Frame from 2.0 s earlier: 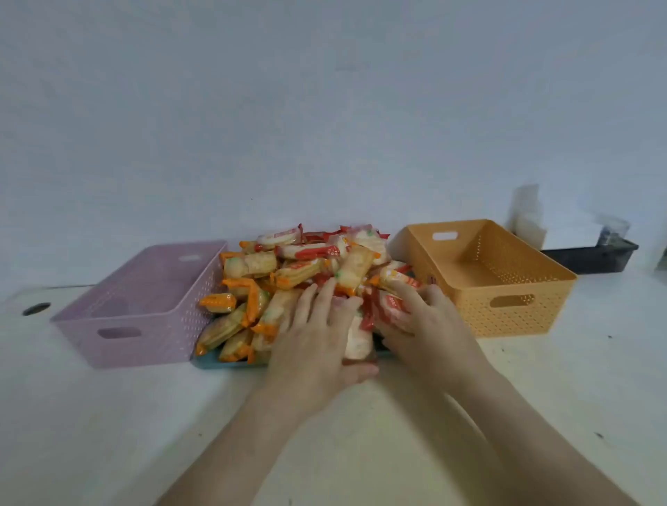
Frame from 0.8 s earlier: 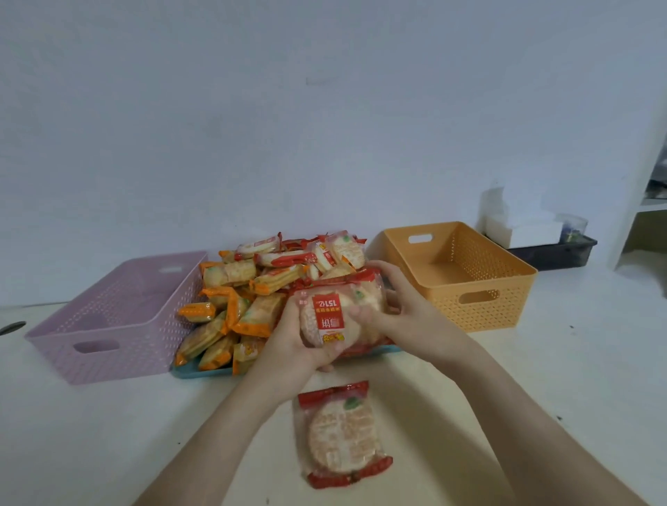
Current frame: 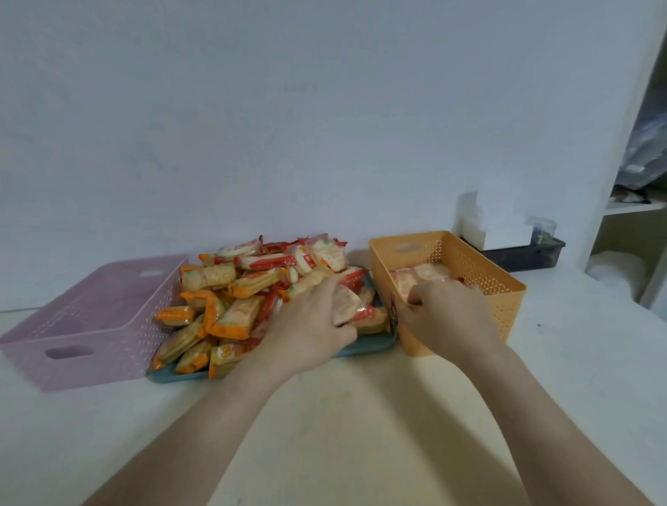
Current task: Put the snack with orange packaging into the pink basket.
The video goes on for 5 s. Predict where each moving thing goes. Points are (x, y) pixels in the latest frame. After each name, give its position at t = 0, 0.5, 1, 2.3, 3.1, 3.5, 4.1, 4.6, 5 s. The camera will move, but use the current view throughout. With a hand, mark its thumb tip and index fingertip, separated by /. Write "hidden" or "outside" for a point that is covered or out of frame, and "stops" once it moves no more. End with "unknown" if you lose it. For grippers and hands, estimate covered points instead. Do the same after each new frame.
bunch of orange snack packets: hidden hidden (304, 300) (178, 279) (309, 294) (9, 223) (26, 311) stops
bunch of orange snack packets: hidden hidden hidden hidden (216, 310) (216, 310) (226, 313) (231, 311) (232, 294)
left hand: (355, 325)/(350, 278) (395, 277)/(388, 249) (305, 335)/(298, 286) (224, 266)/(195, 243) (326, 273)/(299, 257) (45, 184)/(42, 171) (193, 334)/(192, 287) (202, 339)/(199, 279) (205, 303)/(204, 274)
right hand: (399, 297)/(417, 318) (435, 286)/(433, 266) (340, 340)/(343, 286) (286, 312)/(312, 294) (329, 249)/(322, 270) (105, 190)/(85, 225) (210, 306)/(192, 291) (215, 334)/(201, 296) (216, 301)/(223, 288)

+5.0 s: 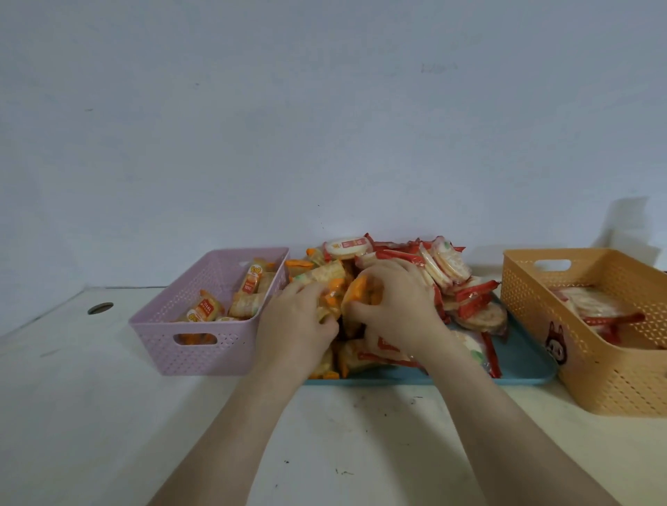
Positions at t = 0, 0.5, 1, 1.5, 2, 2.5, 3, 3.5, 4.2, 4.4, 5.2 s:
bunch of orange snack packets: (339, 294) (331, 287) (314, 272) (325, 282) (219, 273) (217, 298) (217, 298) (217, 298) hidden hidden hidden
bunch of orange snack packets: hidden hidden hidden hidden hidden (326, 330) (338, 328) (343, 318) (203, 265) (228, 292) (228, 292)
bunch of red-wrapped round rice crackers: hidden hidden hidden hidden hidden hidden hidden hidden (361, 341) (361, 341) (416, 353)
left hand: (333, 304)/(330, 271) (316, 252)/(312, 240) (293, 232)/(304, 235) (289, 244)/(291, 225) (175, 260)/(176, 237) (298, 281)/(306, 269) (340, 356)/(314, 300) (354, 333)/(319, 291) (215, 265)/(173, 247) (219, 254)/(228, 238) (384, 382)/(357, 341)
right hand: (345, 303)/(348, 288) (376, 231)/(375, 232) (316, 267)/(310, 252) (321, 250)/(310, 246) (188, 242)/(226, 207) (332, 313)/(339, 264) (345, 344)/(351, 323) (355, 343)/(356, 321) (216, 273)/(268, 228) (309, 317)/(305, 290) (440, 355)/(472, 299)

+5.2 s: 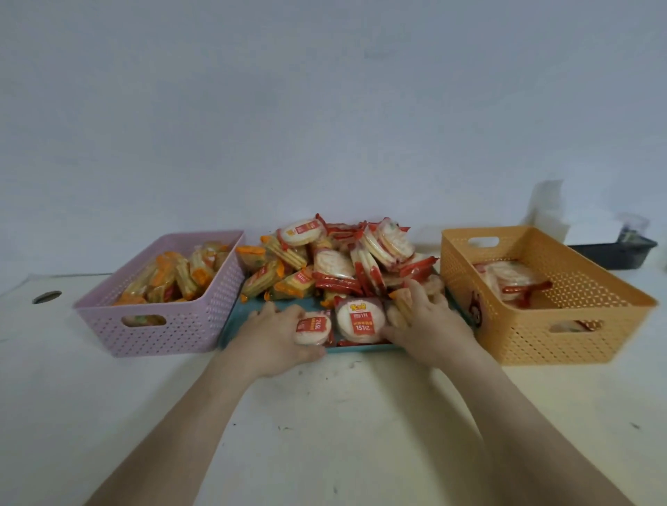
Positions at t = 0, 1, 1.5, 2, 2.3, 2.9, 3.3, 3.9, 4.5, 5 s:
pink perforated basket: (165, 294) (165, 294) (165, 294) (165, 294) (165, 294) (165, 294) (163, 299) (201, 273) (387, 344) (388, 361)
orange snack packet: (409, 305) (324, 276) (262, 324) stops
bunch of red-wrapped round rice crackers: (349, 322) (344, 324) (364, 319) (371, 278) (504, 180) (533, 287) stops
orange snack packet: hidden hidden hidden hidden hidden hidden hidden (166, 347) (374, 395) (373, 365)
orange snack packet: hidden hidden hidden hidden hidden hidden hidden hidden (442, 346) (420, 381)
orange snack packet: hidden hidden hidden hidden hidden hidden hidden (235, 214) (378, 279) (379, 294)
left hand: (328, 351)/(307, 316) (320, 276)/(316, 260) (354, 312)/(333, 297) (379, 282)/(368, 252) (492, 203)/(471, 153) (280, 291)/(277, 266) (182, 322)/(186, 309) (239, 380)/(269, 383) (396, 364)/(390, 354) (372, 358)/(362, 369)
right hand: (378, 324)/(410, 274) (317, 306)/(329, 259) (378, 302)/(410, 280) (381, 260)/(369, 273) (499, 181)/(514, 169) (364, 301)/(353, 279) (254, 335)/(251, 318) (262, 280)/(273, 270) (453, 305)/(449, 300) (417, 390)/(408, 364)

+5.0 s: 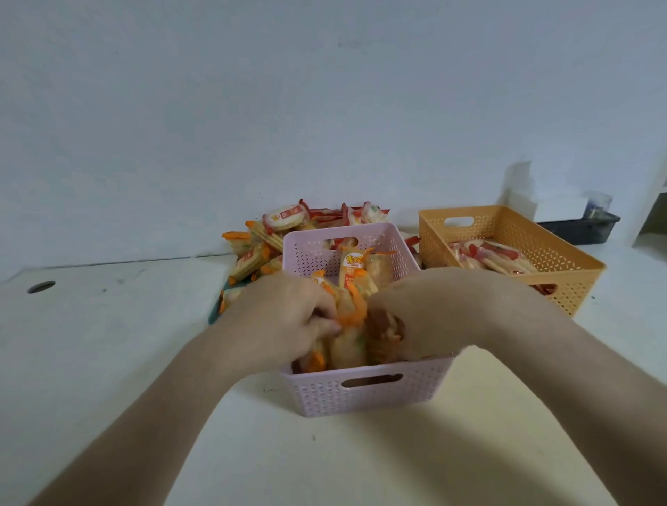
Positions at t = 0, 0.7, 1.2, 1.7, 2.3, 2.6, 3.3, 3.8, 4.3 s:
orange snack packet: (348, 332) (327, 339) (325, 342) (342, 343) (362, 345) (362, 346) (368, 360) stops
orange snack packet: (386, 339) (386, 325) (373, 343) (405, 321) (398, 337) (398, 343) (425, 357) stops
orange snack packet: hidden hidden hidden hidden (325, 289) (325, 289) (325, 289) (338, 299) (342, 297)
left hand: (343, 321)/(334, 330) (326, 310)/(316, 328) (348, 349)/(353, 329) (428, 340)/(402, 337) (357, 312)/(355, 323) (356, 314)/(361, 319) (363, 323)/(326, 355) (363, 303)/(353, 284) (351, 285)/(372, 257)
right hand: (383, 347)/(377, 327) (374, 325)/(366, 306) (342, 347)/(341, 323) (400, 314)/(376, 306) (396, 322)/(386, 323) (406, 322)/(385, 311) (381, 331)/(382, 331) (359, 305)/(334, 276) (396, 313)/(396, 322)

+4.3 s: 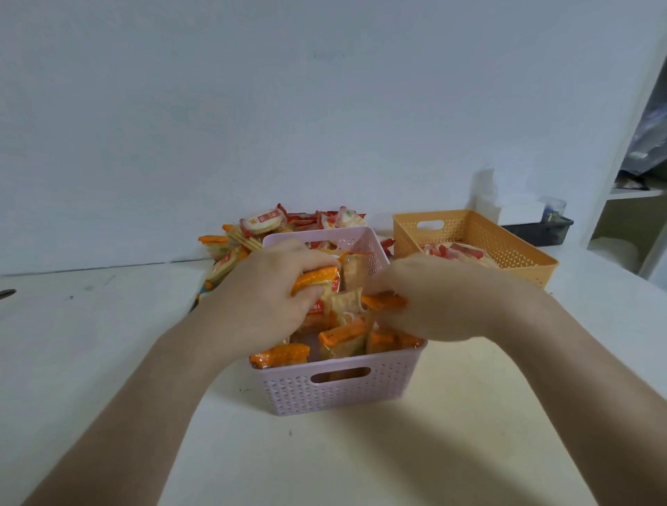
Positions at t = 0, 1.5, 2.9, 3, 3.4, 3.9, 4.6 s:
orange snack packet: (316, 290) (288, 307) (295, 329) stops
left hand: (326, 280)/(346, 253) (314, 291)/(315, 269) (314, 309)/(308, 295) (323, 299)/(305, 304) (335, 328)/(334, 319) (333, 325)/(326, 315) (339, 322)/(330, 330)
right hand: (369, 305)/(369, 315) (316, 305)/(312, 311) (338, 319)/(323, 315) (340, 316)/(320, 317) (332, 321)/(320, 322) (316, 310)/(319, 293) (321, 309)/(329, 320)

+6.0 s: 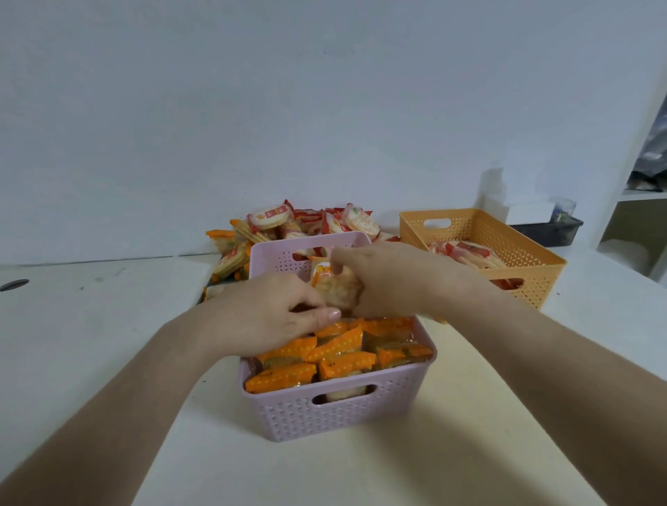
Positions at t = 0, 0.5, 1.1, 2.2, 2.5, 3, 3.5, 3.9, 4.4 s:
pink perforated basket: (331, 339) (336, 338) (321, 268) (325, 268) (321, 267) (318, 269) (310, 266) (315, 287) (318, 287)
orange snack packet: (347, 366) (351, 367) (337, 346) (334, 347) (337, 343) (338, 348) (334, 342) (345, 335) (345, 328)
orange snack packet: (403, 355) (397, 359) hidden (386, 345) (378, 338) (388, 341) (386, 337) (392, 322) (390, 319)
orange snack packet: (287, 352) (286, 349) (288, 326) (293, 331) (294, 328) hidden hidden hidden hidden
orange snack packet: (323, 274) (326, 289) (321, 227) (286, 250) (275, 260) hidden hidden hidden hidden
left hand: (347, 308)/(316, 338) (262, 288)/(272, 269) (260, 255)/(269, 234) (266, 264)/(278, 241) (256, 269)/(269, 244) (297, 294)/(298, 291) (291, 275)/(299, 273) (312, 276)/(307, 294) (316, 261)/(312, 284)
right hand: (347, 305)/(324, 264) (348, 312)/(341, 250) (340, 276)/(345, 287) (292, 252)/(287, 236) (268, 254)/(281, 243) (315, 238)/(288, 216) (329, 276)/(313, 277) (346, 267)/(312, 249) (361, 245)/(338, 244)

